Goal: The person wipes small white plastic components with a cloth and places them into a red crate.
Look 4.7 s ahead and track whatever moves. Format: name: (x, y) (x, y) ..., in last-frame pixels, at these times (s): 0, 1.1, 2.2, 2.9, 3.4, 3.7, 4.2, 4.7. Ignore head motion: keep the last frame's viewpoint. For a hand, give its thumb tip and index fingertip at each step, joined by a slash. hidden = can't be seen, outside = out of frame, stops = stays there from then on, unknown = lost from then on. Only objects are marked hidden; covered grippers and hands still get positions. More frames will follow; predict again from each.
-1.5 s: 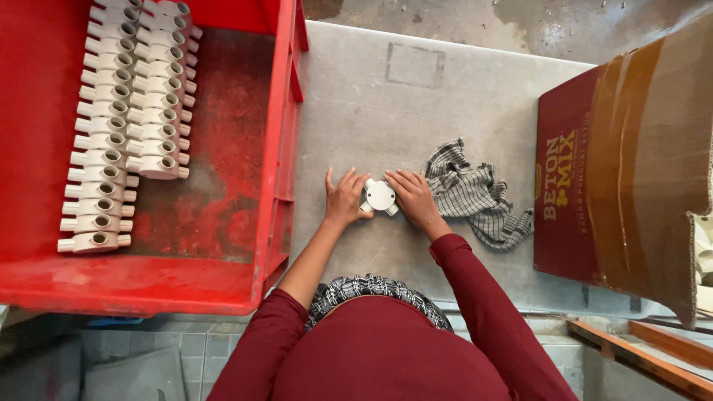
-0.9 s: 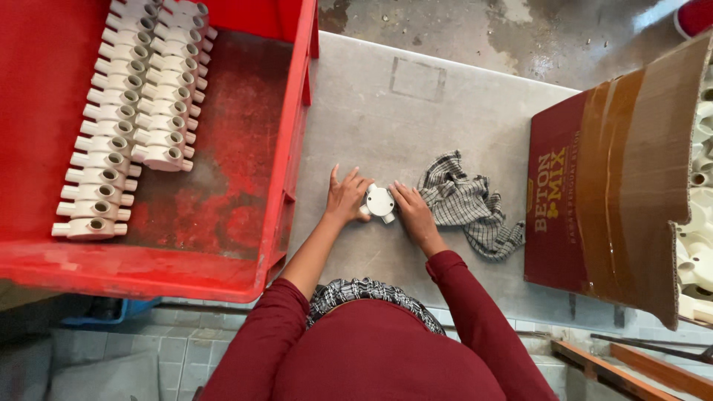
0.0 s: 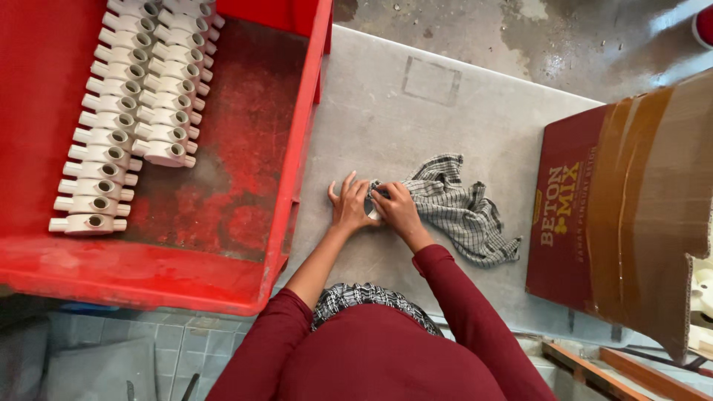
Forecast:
white plastic junction box: (375, 200) (387, 194) (404, 189) (377, 202) (380, 198) (371, 202) (375, 198) (384, 195)
black and white checked cloth: (457, 209) (461, 212) (478, 218) (470, 216) (459, 215) stops
left hand: (377, 220)/(370, 185) (378, 219)/(377, 179) (414, 214)/(404, 165) (374, 221)/(368, 181) (367, 214)/(367, 182) (371, 221)/(366, 183) (371, 214)/(363, 184) (370, 209)/(363, 185)
right hand: (374, 198)/(372, 193) (391, 217)/(387, 211) (431, 224)/(434, 212) (388, 226)/(392, 208) (373, 224)/(365, 212) (383, 213)/(379, 204) (368, 213)/(362, 201) (366, 233)/(367, 206)

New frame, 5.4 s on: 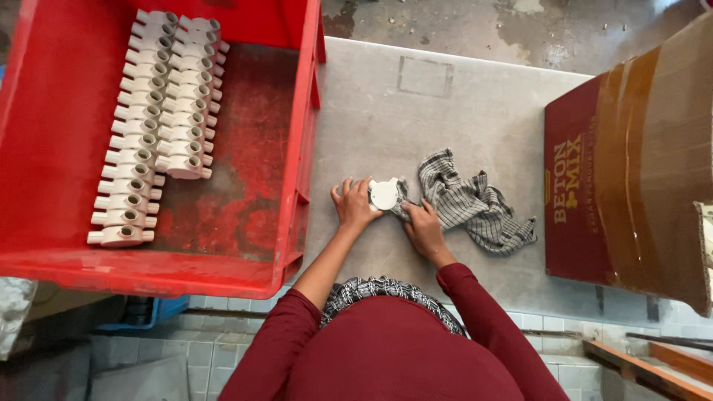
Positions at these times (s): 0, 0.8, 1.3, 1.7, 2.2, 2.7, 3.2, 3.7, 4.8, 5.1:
right hand: (404, 220)/(402, 205) (416, 192)/(415, 181) (406, 197)/(408, 181) (411, 200)/(411, 198) (412, 221)/(409, 209) (379, 205)/(373, 186) (415, 199)/(414, 186) (381, 216)/(374, 212) (399, 226)/(391, 220) (397, 225)/(392, 216)

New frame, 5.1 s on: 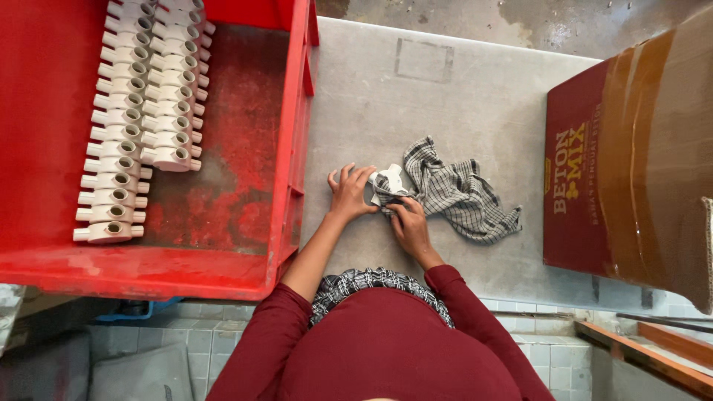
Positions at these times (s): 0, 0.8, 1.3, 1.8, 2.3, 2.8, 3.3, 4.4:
white plastic junction box: (387, 183) (387, 183) (381, 192) (386, 183) (385, 179) (389, 156) (245, 69) (138, 173)
black and white checked cloth: (456, 192) (464, 194) (452, 191) (464, 197) (474, 207) stops
left hand: (374, 211)/(374, 169) (380, 208)/(373, 166) (380, 207)/(372, 167) (383, 207)/(372, 168) (382, 177)/(359, 160) (393, 152)/(365, 146) (266, 53)/(212, 27) (96, 120)/(125, 139)
right hand: (393, 215)/(387, 206) (423, 179)/(425, 174) (390, 198)/(384, 176) (413, 217)/(410, 199) (397, 180)/(405, 165) (395, 166)/(403, 148) (295, 84)/(310, 33) (183, 149)/(186, 144)

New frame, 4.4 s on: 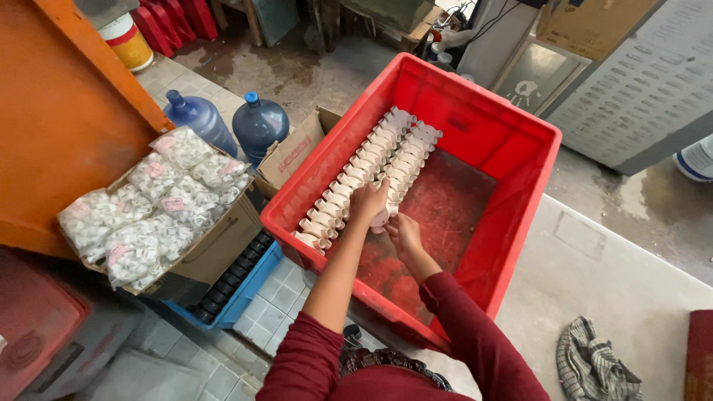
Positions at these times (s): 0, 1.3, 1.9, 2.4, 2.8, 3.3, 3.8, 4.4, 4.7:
white plastic junction box: (381, 219) (370, 220) (374, 220) (381, 223) (389, 239) stops
left hand: (390, 179)/(377, 194) (373, 183)/(359, 204) (378, 185)/(360, 204) (397, 187)/(364, 201) (494, 177)/(451, 166) outside outside outside outside
right hand: (393, 216)/(390, 213) (392, 208)/(386, 209) (391, 208)/(387, 208) (394, 214)/(402, 214) (488, 214)/(486, 203) outside outside outside outside

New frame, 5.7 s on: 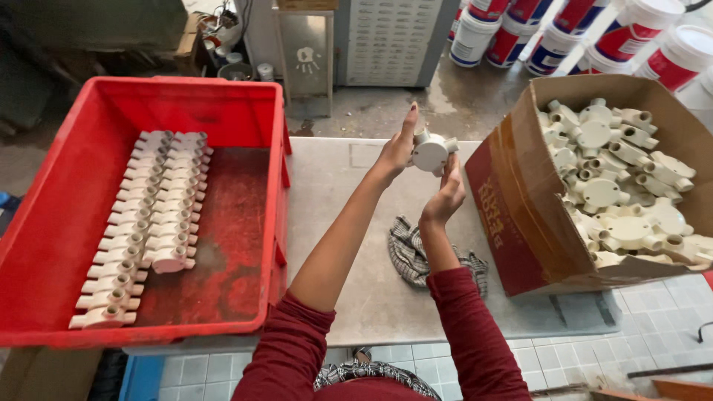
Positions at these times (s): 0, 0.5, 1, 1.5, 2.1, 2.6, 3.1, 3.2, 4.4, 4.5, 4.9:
black and white checked cloth: (421, 255) (421, 255) (421, 255) (442, 260) (422, 254) (425, 253) (421, 255) (421, 256) (426, 255) stops
white plastic junction box: (431, 154) (373, 211) (361, 249) (357, 255) (349, 264) (356, 258) stops
left hand: (418, 108)/(421, 134) (353, 175)/(361, 192) (348, 215)/(349, 239) (356, 263)/(332, 241) (348, 277)/(348, 243) (350, 279)/(347, 243) (348, 279)/(348, 245) (349, 278)/(348, 244) (352, 280)/(348, 245) stops
right hand: (457, 170)/(457, 154) (395, 207)/(390, 201) (374, 241)/(373, 240) (390, 240)/(395, 223) (351, 264)/(344, 253) (366, 254)/(358, 242) (355, 274)/(344, 266) (365, 275)/(353, 265) (351, 275)/(347, 249) (349, 284)/(342, 257) (353, 280)/(348, 254)

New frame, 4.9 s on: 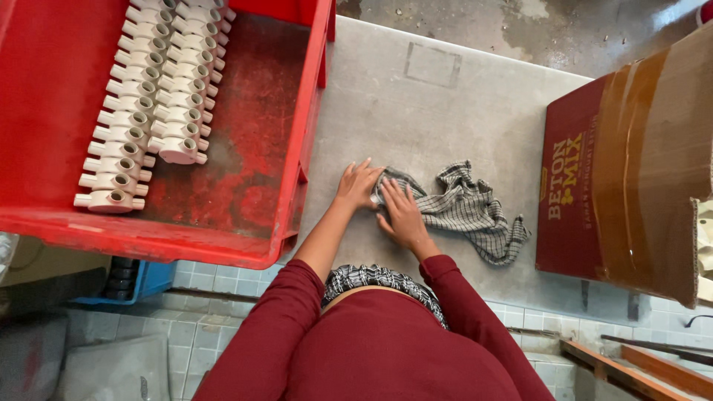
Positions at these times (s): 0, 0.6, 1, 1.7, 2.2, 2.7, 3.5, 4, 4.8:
black and white checked cloth: (466, 208) (462, 211) (447, 209) (452, 208) (474, 210) (469, 208) (462, 207) (467, 209) (488, 212)
white plastic junction box: (380, 186) (385, 187) (394, 187) (379, 196) (390, 192) (389, 190) (385, 194) (382, 196) (401, 195)
left hand: (377, 209)/(384, 169) (381, 205)/(385, 166) (387, 171)/(389, 163) (377, 211)/(381, 170) (377, 210)/(381, 170) (378, 209)/(381, 171) (376, 200)/(375, 165) (379, 210)/(374, 168) (397, 221)/(401, 166)
right hand: (376, 215)/(378, 186) (385, 211)/(386, 179) (393, 215)/(382, 192) (380, 215)/(379, 190) (416, 193)/(422, 205) (410, 191)/(411, 179) (372, 189)/(378, 168) (379, 189)/(380, 187) (429, 204)/(438, 189)

